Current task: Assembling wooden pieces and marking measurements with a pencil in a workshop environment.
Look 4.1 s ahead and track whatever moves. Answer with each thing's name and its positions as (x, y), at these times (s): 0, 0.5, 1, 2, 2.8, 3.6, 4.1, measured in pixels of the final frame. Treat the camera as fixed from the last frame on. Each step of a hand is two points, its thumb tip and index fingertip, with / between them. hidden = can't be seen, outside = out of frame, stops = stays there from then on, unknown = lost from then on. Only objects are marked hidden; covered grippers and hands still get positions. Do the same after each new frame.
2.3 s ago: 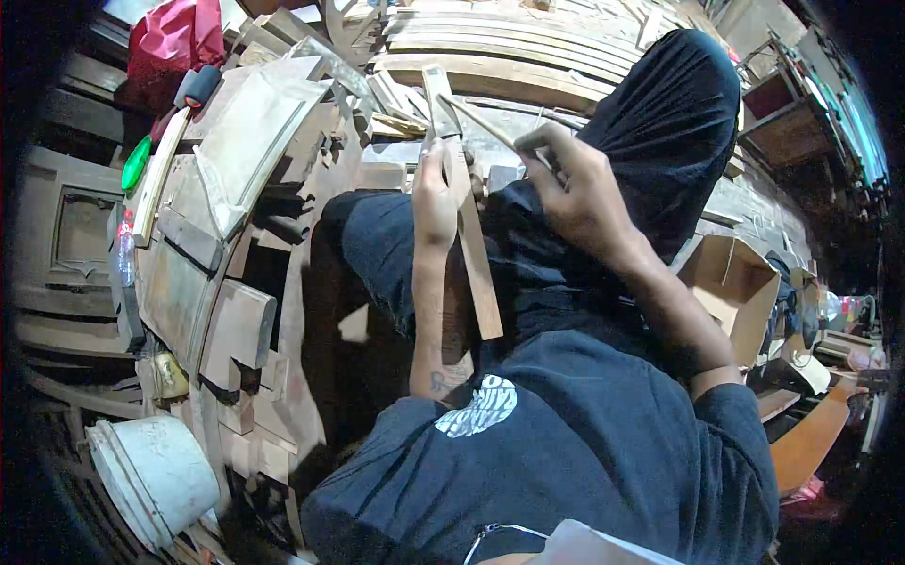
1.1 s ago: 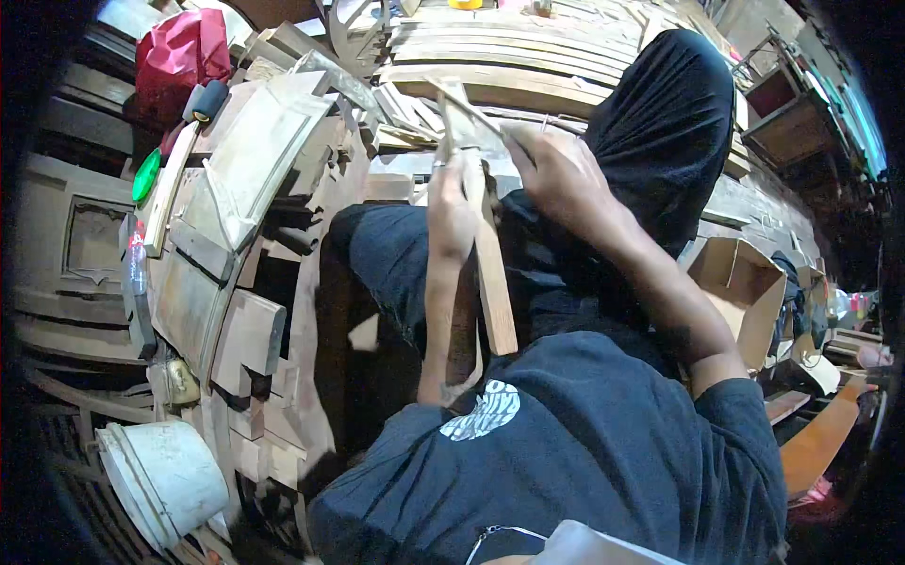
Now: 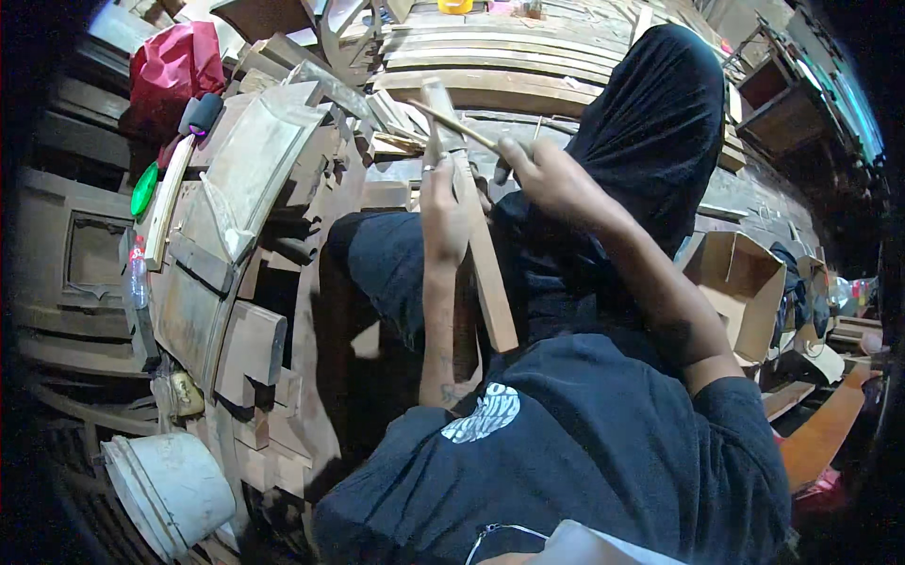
thin wooden stick: (461, 130) (450, 86) (438, 132) (464, 111) (447, 113) (447, 106) (434, 112)
long wooden sanding stick: (474, 219) (484, 214) (454, 218) (481, 231) (471, 235) (475, 224) (467, 228)
left hand: (451, 160)/(475, 176) (458, 155)/(484, 171) (412, 164)/(444, 169) (455, 168)/(482, 165) (451, 167)/(480, 176) (433, 160)/(465, 163) (435, 164)/(463, 161)
right hand: (498, 144)/(508, 180) (496, 105)/(505, 120) (488, 157)/(481, 143) (503, 131)/(500, 119) (490, 134)/(488, 123) (495, 138)/(502, 134) (497, 150)/(492, 134)

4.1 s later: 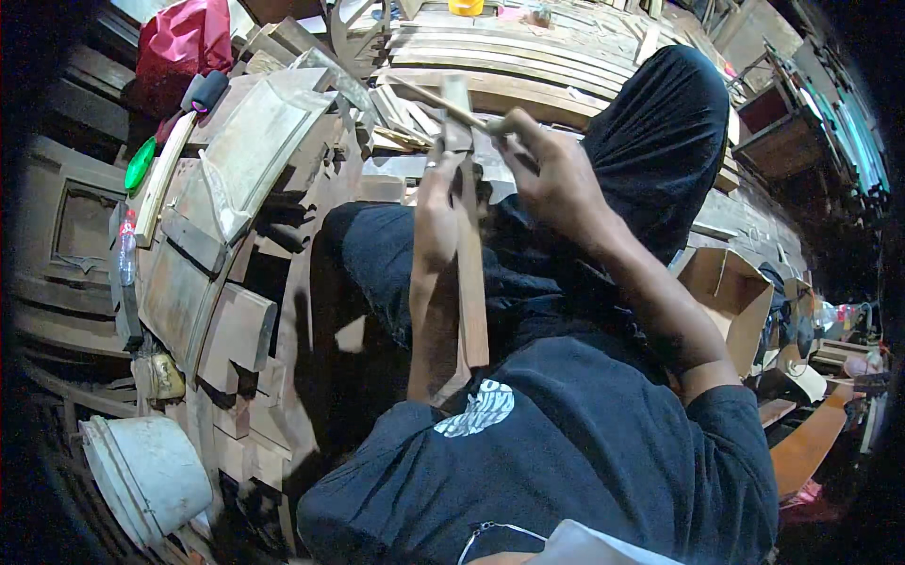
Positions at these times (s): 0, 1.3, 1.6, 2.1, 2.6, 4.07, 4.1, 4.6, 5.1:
thin wooden stick: (445, 105) (442, 123) (448, 100) (423, 140) (420, 161) (442, 99) (441, 103) (433, 102) (482, 115)
long wooden sanding stick: (468, 223) (458, 219) (465, 213) (446, 218) (438, 220) (456, 213) (457, 214) (454, 214) (466, 215)
left hand: (441, 156)/(469, 156) (430, 159)/(460, 173) (447, 156)/(469, 164) (414, 168)/(447, 168) (400, 172)/(429, 178) (438, 166)/(453, 164) (438, 166)/(453, 164) (430, 160)/(450, 159) (456, 164)/(453, 144)
right hand: (505, 147)/(501, 131) (488, 153)/(496, 152) (483, 117)/(490, 117) (457, 158)/(467, 151) (469, 179)/(484, 176) (485, 115)/(483, 122) (484, 119)/(483, 124) (478, 110)/(475, 104) (509, 70)/(495, 76)

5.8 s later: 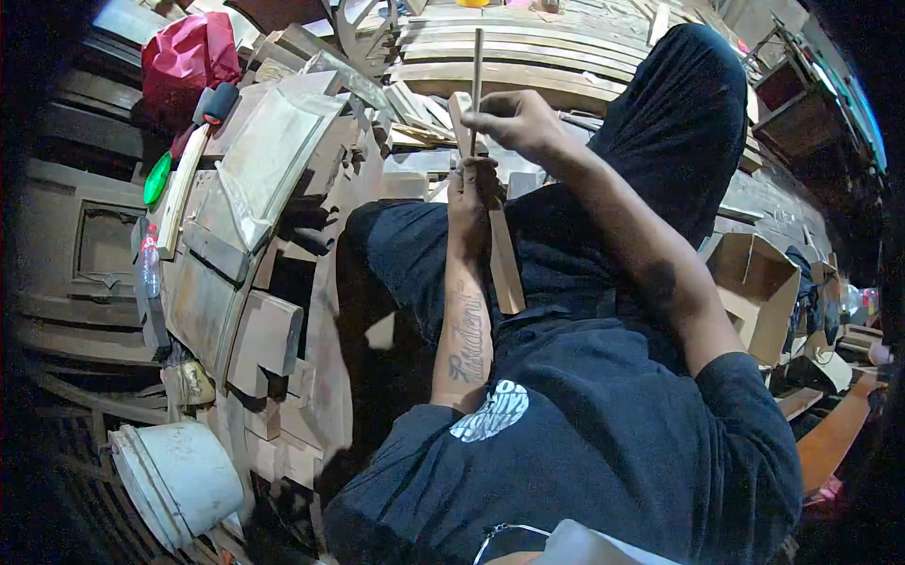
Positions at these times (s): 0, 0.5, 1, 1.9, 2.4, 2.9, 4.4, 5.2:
thin wooden stick: (477, 93) (476, 96) (483, 97) (435, 90) (328, 120) (292, 148) (179, 303) (210, 330)
long wooden sanding stick: (493, 209) (495, 209) (497, 209) (574, 70) hidden hidden (398, 70) (307, 168)
large flat wooden panel: (245, 218) (245, 218) (245, 218) (245, 218) (245, 218) (245, 218) (277, 246) (260, 237)
dark grey wooden block: (216, 253) (216, 253) (216, 253) (216, 253) (216, 253) (216, 253) (216, 253) (246, 236)
pale curved wooden piece: (239, 210) (239, 210) (239, 210) (239, 210) (239, 210) (239, 210) (239, 210) (234, 188)
left hand: (467, 160)/(490, 162) (463, 154)/(496, 165) (462, 152)/(498, 164) (433, 158)/(454, 149) (334, 159)/(343, 155) (292, 164)/(291, 161) (186, 341)/(181, 343) (226, 354)/(236, 369)
right hand: (463, 119)/(471, 123) (460, 132)/(466, 137) (478, 88)/(475, 105) outside unknown

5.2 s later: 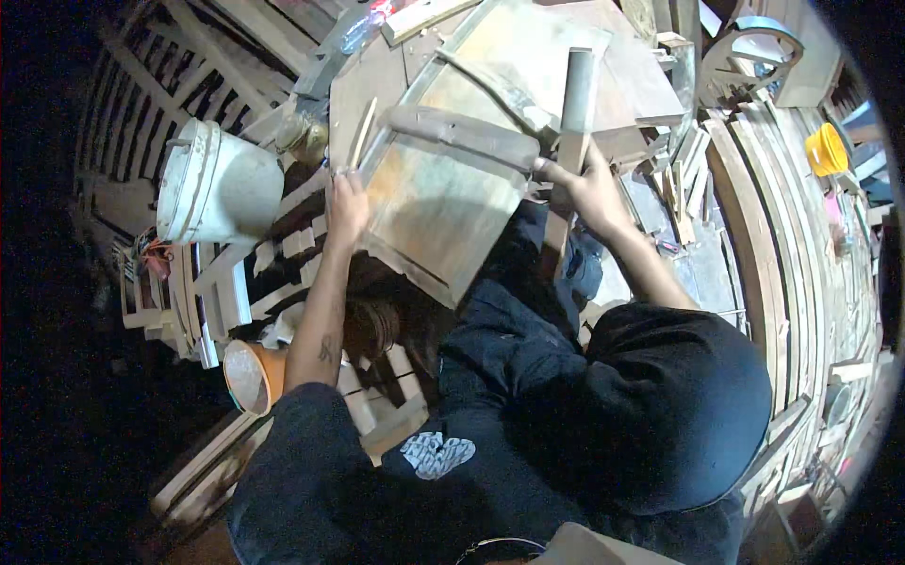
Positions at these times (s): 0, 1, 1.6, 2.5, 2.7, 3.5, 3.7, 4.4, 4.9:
thin wooden stick: (362, 134) (465, 106) (446, 46) (575, 57) (582, 88) (637, 87) (628, 91) (641, 105) (625, 97)
long wooden sanding stick: (568, 158) (577, 183) (608, 184) (746, 200) (772, 180) (724, 146) (716, 150) (710, 183) (704, 164)
large flat wooden panel: (474, 148) (484, 171) (486, 174) (516, 182) (519, 179) (532, 168) stops
dark grey wooden block: (464, 137) (482, 141) (532, 53) (513, 52) (519, 51) (531, 53) stops
pale curved wooden piece: (498, 93) (496, 100) (560, 34) (535, 30) (532, 29) (547, 31) stops
left hand: (355, 169)/(351, 178) (447, 128)/(443, 125) (433, 79)/(428, 79) (540, 76)/(536, 77) (549, 90)/(540, 95) (614, 91)/(602, 89) (617, 99)/(613, 91) (613, 109)/(602, 105) (610, 106)/(606, 101)
right hand: (542, 162)/(553, 144) (556, 205)/(562, 186) (585, 181)/(600, 159) (733, 192)/(735, 181) (756, 178)/(762, 152) (711, 138)/(718, 112) (701, 146)/(708, 119) (702, 173)/(719, 146) (697, 179)/(704, 134)

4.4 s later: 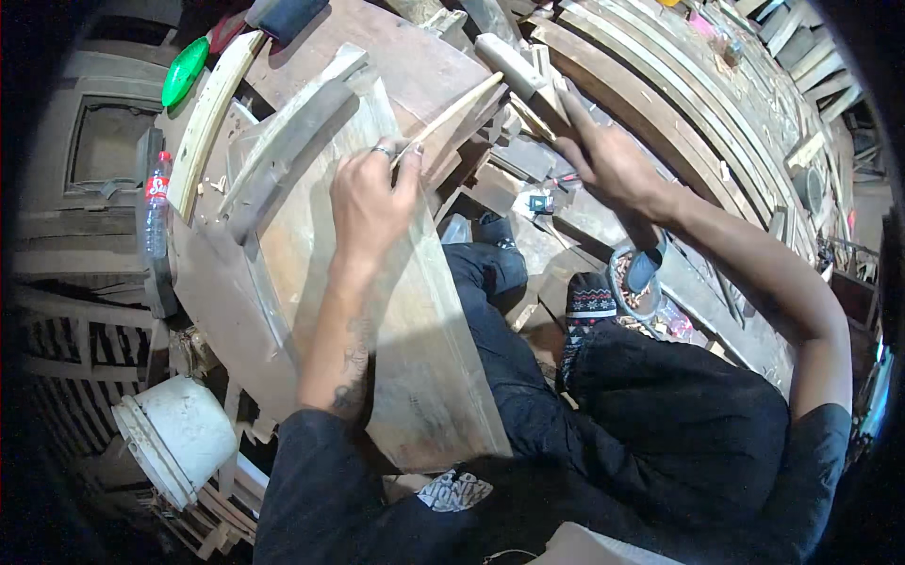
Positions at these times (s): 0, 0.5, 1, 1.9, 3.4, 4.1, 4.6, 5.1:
thin wooden stick: (447, 114) (422, 120) (426, 117) (432, 116) (428, 123) (447, 109) (437, 124) (441, 115)
long wooden sanding stick: (580, 141) (562, 132) (564, 125) (542, 115) (521, 128) (512, 149) (568, 109) (512, 151)
right hand: (564, 137)/(567, 88) (562, 155)/(543, 93) (565, 145)/(549, 86) (546, 139)/(527, 81) (541, 157)/(509, 101) (553, 173)/(507, 119) (563, 147)/(539, 92) (547, 175)/(505, 120)

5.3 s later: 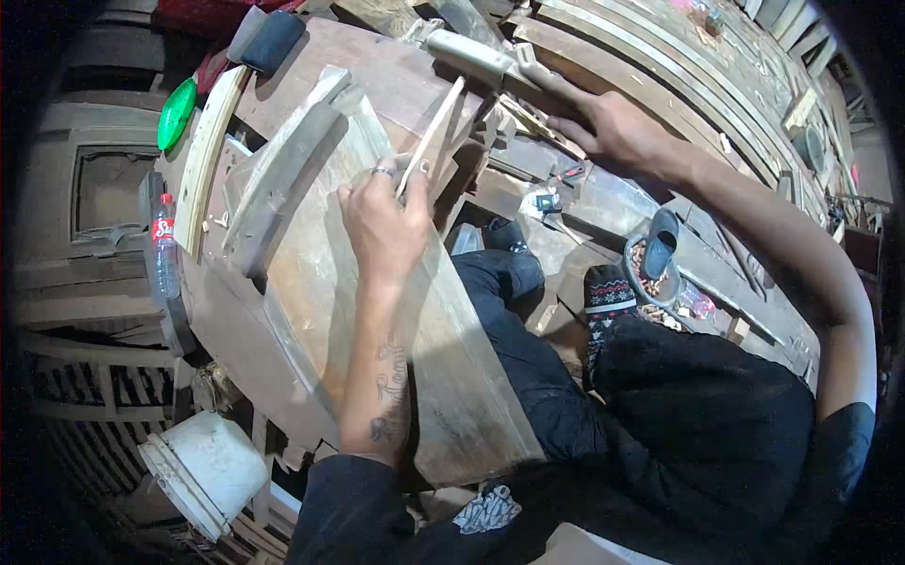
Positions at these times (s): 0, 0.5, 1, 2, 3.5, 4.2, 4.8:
long wooden sanding stick: (559, 102) (520, 156) (560, 101) (503, 132) (543, 102) (508, 154) (518, 132)
right hand: (556, 138)/(522, 84) (553, 168)/(508, 119) (561, 132)/(528, 78) (543, 157)/(548, 122) (546, 145)/(564, 122) (542, 193)/(555, 158) (547, 175)/(562, 147)

